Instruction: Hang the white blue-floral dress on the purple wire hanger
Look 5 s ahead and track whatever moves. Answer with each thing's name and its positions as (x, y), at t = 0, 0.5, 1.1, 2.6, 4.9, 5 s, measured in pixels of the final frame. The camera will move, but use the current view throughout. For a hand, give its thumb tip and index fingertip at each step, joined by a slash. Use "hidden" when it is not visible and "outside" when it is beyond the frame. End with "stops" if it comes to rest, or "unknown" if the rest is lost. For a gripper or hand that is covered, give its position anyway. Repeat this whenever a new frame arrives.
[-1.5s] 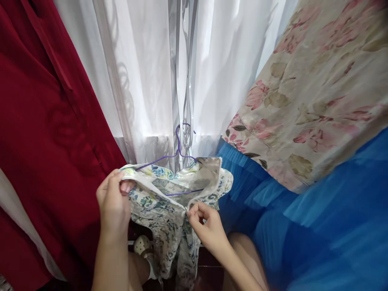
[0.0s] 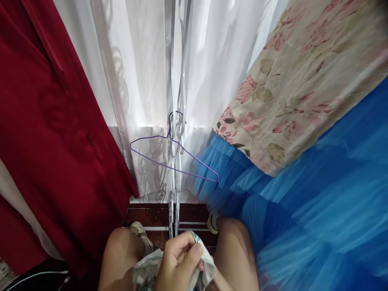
white blue-floral dress: (203, 267) (222, 273) (220, 214) (174, 212) stops
purple wire hanger: (172, 154) (172, 154) (172, 154) (172, 154) (192, 140) (188, 141)
left hand: (201, 242)/(201, 262) outside/(196, 282) (196, 251)/(193, 236) (141, 143)/(140, 147) (122, 174)/(143, 168) (125, 177)/(142, 170)

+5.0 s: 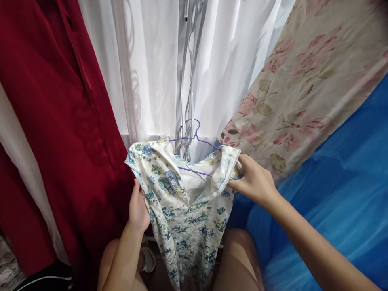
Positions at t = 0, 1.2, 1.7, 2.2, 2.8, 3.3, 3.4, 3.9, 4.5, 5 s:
white blue-floral dress: (185, 214) (179, 219) (178, 218) (180, 221) (179, 224) (208, 215) (208, 209) (186, 200) (195, 191) (190, 186)
purple wire hanger: (195, 150) (192, 159) stops
right hand: (228, 177)/(229, 160) (192, 225)/(192, 230) (199, 236)/(200, 247) (202, 238)/(205, 254) (201, 243)/(202, 254) (201, 247)/(202, 257) (201, 240)/(202, 251) (203, 168)/(199, 173) (200, 170)/(198, 173) (197, 168)/(198, 174)

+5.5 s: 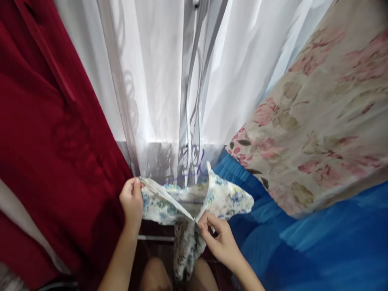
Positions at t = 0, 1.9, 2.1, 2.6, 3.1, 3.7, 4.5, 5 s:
white blue-floral dress: (191, 212) outside outside (187, 253) (179, 239) (188, 249) (209, 250) (194, 240)
left hand: (140, 180)/(141, 181) outside (163, 286)/(159, 290) (139, 211)/(143, 212) (145, 197)/(140, 202) (173, 189)/(169, 181) (162, 187)/(161, 186) (155, 184)/(154, 181)
right hand: (199, 224)/(203, 235) outside outside (216, 214)/(214, 211) (209, 203)/(209, 207) (227, 220)/(230, 198) unknown

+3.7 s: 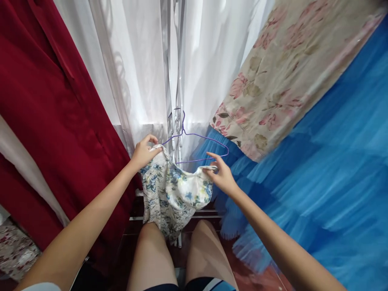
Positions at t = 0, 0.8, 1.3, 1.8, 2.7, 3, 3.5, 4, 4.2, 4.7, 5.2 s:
white blue-floral dress: (176, 190) (193, 191) (181, 186) (178, 190) hidden hidden (169, 197) (166, 196) (167, 197) (166, 189) (168, 183)
purple wire hanger: (185, 145) (185, 145) (185, 145) (185, 145) hidden hidden (175, 145) stops
left hand: (162, 148)/(159, 143) (154, 149)/(153, 151) (147, 146)/(147, 147) (132, 155)/(135, 156) unknown

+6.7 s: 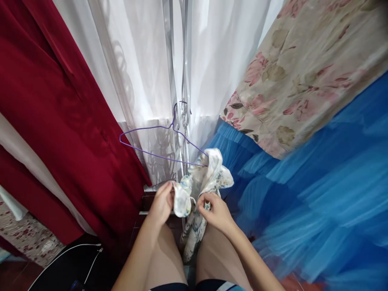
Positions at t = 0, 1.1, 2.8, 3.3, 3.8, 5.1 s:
white blue-floral dress: (200, 194) (189, 187) (149, 219) (157, 216) (178, 194) (184, 192)
purple wire hanger: (169, 142) (169, 142) (124, 153) (154, 144) (193, 132) (191, 141)
left hand: (175, 184)/(177, 187) (164, 201)/(167, 201) (150, 148)/(151, 151) unknown
right hand: (200, 209)/(201, 209) (204, 144)/(203, 145) (187, 247)/(170, 216) (216, 196)/(215, 166) (226, 162)/(225, 145) (190, 210)/(191, 216)

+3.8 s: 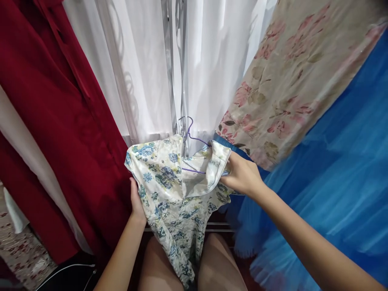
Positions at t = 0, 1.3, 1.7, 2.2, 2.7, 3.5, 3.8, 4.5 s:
white blue-floral dress: (177, 204) (183, 203) (184, 198) (186, 195) (183, 194) (190, 189) (199, 193) (204, 198)
purple wire hanger: (189, 147) (188, 155) stops
left hand: (136, 180)/(155, 176) (165, 225)/(163, 219) (187, 238)/(180, 225) (195, 245)/(197, 245) (191, 234)/(195, 234) (137, 156)/(140, 157) (160, 174)/(160, 178) (195, 185)/(197, 189)
right hand: (219, 174)/(217, 159) (188, 221)/(190, 227) (193, 237)/(199, 249) (199, 216)/(202, 228) (191, 170)/(191, 175) (194, 189)/(198, 195) (203, 190)/(207, 197) (214, 216)/(214, 209)

